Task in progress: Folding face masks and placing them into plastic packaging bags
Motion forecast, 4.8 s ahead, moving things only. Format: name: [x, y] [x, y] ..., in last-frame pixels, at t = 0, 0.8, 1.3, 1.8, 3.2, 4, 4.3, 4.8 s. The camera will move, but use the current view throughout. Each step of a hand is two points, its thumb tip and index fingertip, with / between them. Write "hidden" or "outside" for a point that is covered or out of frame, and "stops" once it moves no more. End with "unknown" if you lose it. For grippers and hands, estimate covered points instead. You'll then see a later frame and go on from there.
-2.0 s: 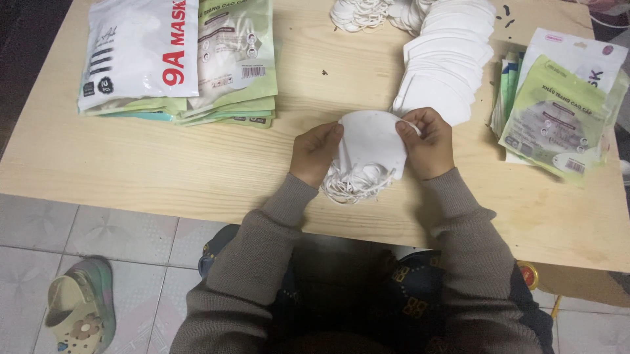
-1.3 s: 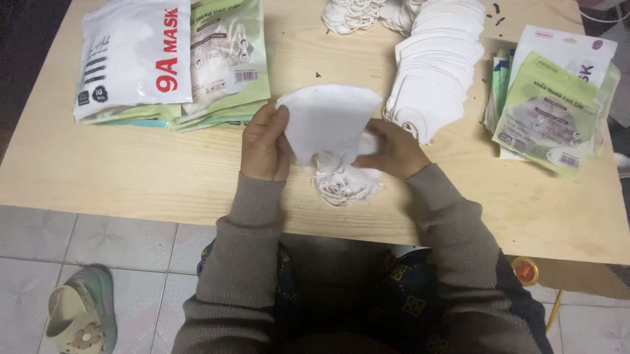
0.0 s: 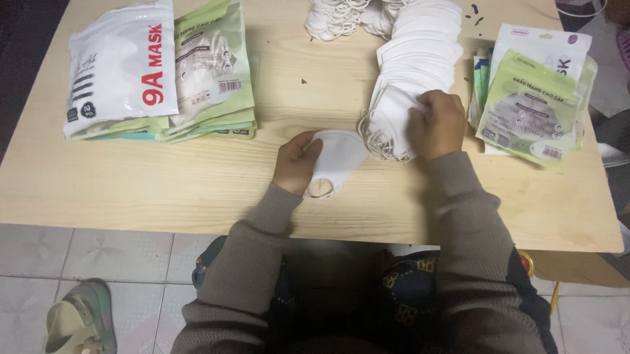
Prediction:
white folded face mask: [398, 118] [359, 166] hidden hidden hidden hidden hidden hidden
white folded face mask: hidden hidden [403, 116] [402, 122] [351, 161] hidden hidden hidden
white folded face mask: hidden hidden hidden hidden hidden [403, 121] [405, 117] [354, 165]
left hand: [318, 139]/[325, 132] [323, 136]/[333, 134] [326, 139]/[331, 132] [323, 138]/[328, 129] [331, 141]/[334, 132] [323, 139]/[326, 132] stops
right hand: [414, 112]/[422, 102] [363, 149]/[363, 141] [393, 117]/[392, 113] [411, 114]/[421, 102] [365, 136]/[367, 128] [426, 109]/[426, 103] [431, 102]/[433, 102] [361, 147]/[362, 137]

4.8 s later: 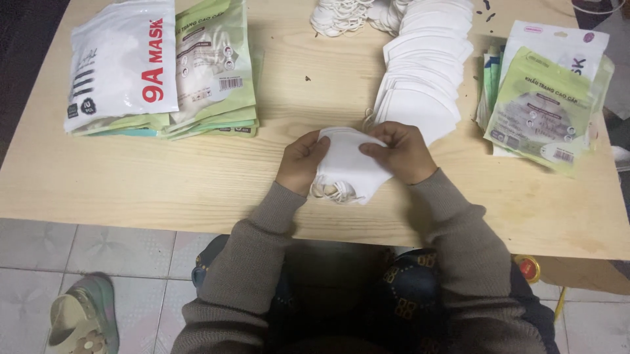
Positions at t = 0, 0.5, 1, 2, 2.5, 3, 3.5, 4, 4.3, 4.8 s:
white folded face mask: hidden [407, 120] [410, 119] [356, 160] hidden hidden hidden hidden hidden hidden
white folded face mask: hidden hidden hidden hidden [402, 122] [417, 113] [357, 160] hidden hidden hidden
left hand: [326, 138]/[331, 132] [328, 141]/[331, 132] [326, 138]/[327, 129] [329, 140]/[331, 132] [327, 139]/[329, 131] [326, 138]/[327, 130] [327, 138]/[330, 129] [331, 140]/[332, 129] [331, 139]/[331, 128] [319, 136]/[320, 125]
right hand: [364, 148]/[366, 137] [416, 120]/[431, 95] [438, 103]/[441, 101] [402, 118]/[405, 110] [419, 122]/[434, 102] [456, 93]/[454, 92] [374, 136]/[374, 130] [406, 113]/[407, 109] [422, 121]/[444, 95] [425, 106]/[432, 100]

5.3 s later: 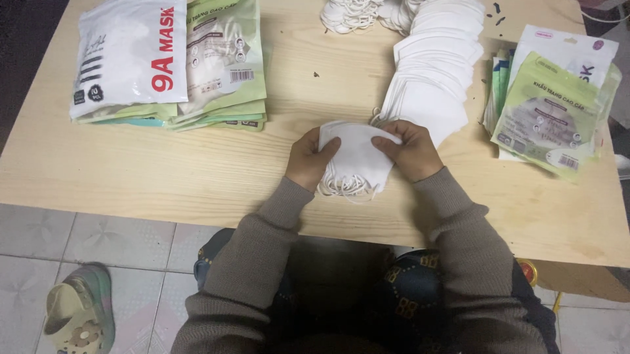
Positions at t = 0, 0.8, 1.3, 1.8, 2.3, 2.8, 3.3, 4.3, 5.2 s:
stack of white face masks: [352, 160] [357, 163] [352, 160] [350, 162] [356, 163] [356, 162] [354, 161] [346, 156] [350, 140]
white folded face mask: hidden [421, 114] [424, 115] [363, 157] hidden hidden hidden hidden hidden
white folded face mask: hidden hidden hidden hidden [415, 114] [415, 114] [433, 112] hidden hidden
left hand: [338, 137]/[335, 128] [342, 142]/[343, 128] [335, 140]/[333, 127] [335, 134]/[334, 127] [342, 141]/[339, 128] [341, 142]/[340, 127] [338, 141]/[337, 129] [333, 136]/[309, 112] [301, 116]/[315, 106]
right hand: [370, 135]/[374, 130] [426, 124]/[461, 88] [451, 101]/[456, 100] [381, 138]/[383, 131] [427, 109]/[435, 98] [434, 115]/[459, 97] [462, 100]/[470, 101] [362, 173]/[363, 128] [346, 164]/[361, 128]

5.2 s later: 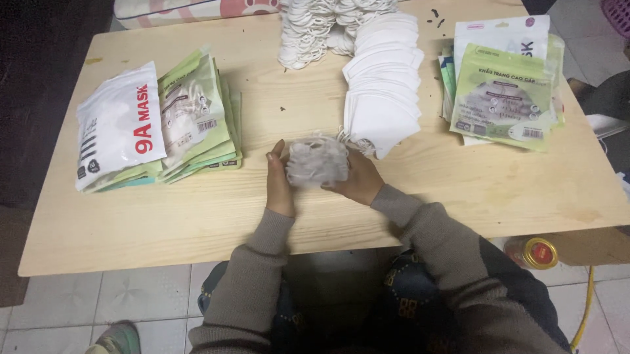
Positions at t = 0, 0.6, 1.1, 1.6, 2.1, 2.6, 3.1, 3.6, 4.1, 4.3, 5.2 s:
stack of white face masks: [317, 163] [317, 168] [321, 176] [328, 185] [308, 183] [306, 198] stops
left hand: [266, 152]/[281, 140] [272, 148]/[283, 132] [309, 168]/[308, 157] [322, 183]/[309, 146] [273, 150]/[294, 149] [282, 147]/[307, 161] stops
right hand: [315, 186]/[326, 150] [331, 182]/[332, 168] [339, 156]/[326, 146] [331, 184]/[330, 163] [307, 194]/[314, 175] [319, 202]/[313, 182] [321, 187]/[318, 163] [315, 216]/[311, 197] [320, 193]/[309, 188] [312, 206]/[307, 190] [311, 204]/[304, 184]

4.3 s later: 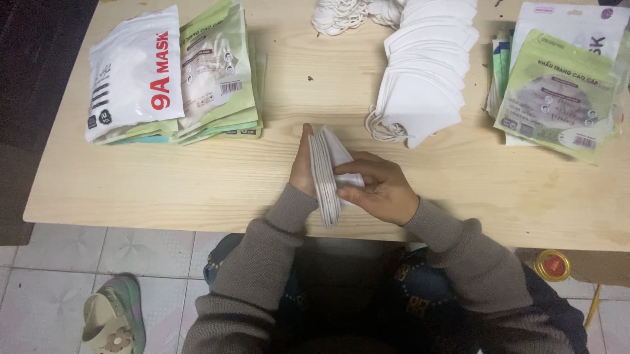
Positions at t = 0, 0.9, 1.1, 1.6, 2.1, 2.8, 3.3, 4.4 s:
right hand: [338, 189]/[334, 172] [337, 188]/[332, 165] [336, 191]/[335, 164] [349, 171]/[345, 144] [337, 192]/[336, 167] [337, 194]/[337, 162] [349, 173]/[343, 144] [335, 194]/[337, 162]

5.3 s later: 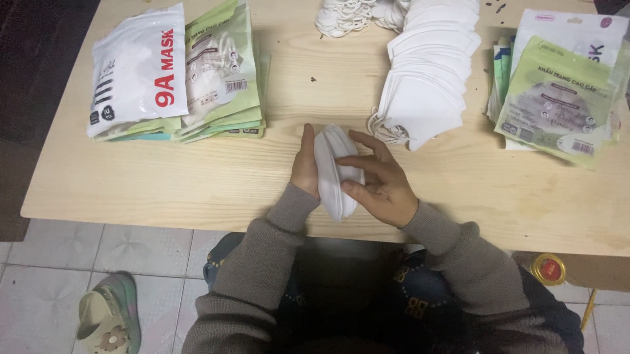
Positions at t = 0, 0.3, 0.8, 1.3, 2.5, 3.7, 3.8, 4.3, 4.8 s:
stack of white face masks: [336, 172] [338, 172] [347, 162] [350, 139] [333, 129] [261, 108] [259, 108] [320, 128] [425, 164]
green plastic mask bag: [557, 99] [557, 99] [557, 99] [557, 99] [557, 99] [455, 178] [409, 191] [337, 200] [329, 195]
left hand: [314, 123]/[341, 135] [314, 122]/[338, 137] [325, 123]/[319, 124] [352, 157]/[343, 139] [342, 161]/[332, 129] [291, 144]/[285, 122] [291, 146]/[285, 126] [333, 162]/[312, 134] [391, 207]/[374, 162]
right hand: [345, 185]/[340, 163] [344, 183]/[343, 156] [358, 164]/[363, 136] [366, 160]/[379, 120] [487, 131]/[489, 115] [436, 163]/[440, 143] [393, 168]/[400, 134] [397, 119]/[364, 115] [430, 176]/[431, 146]

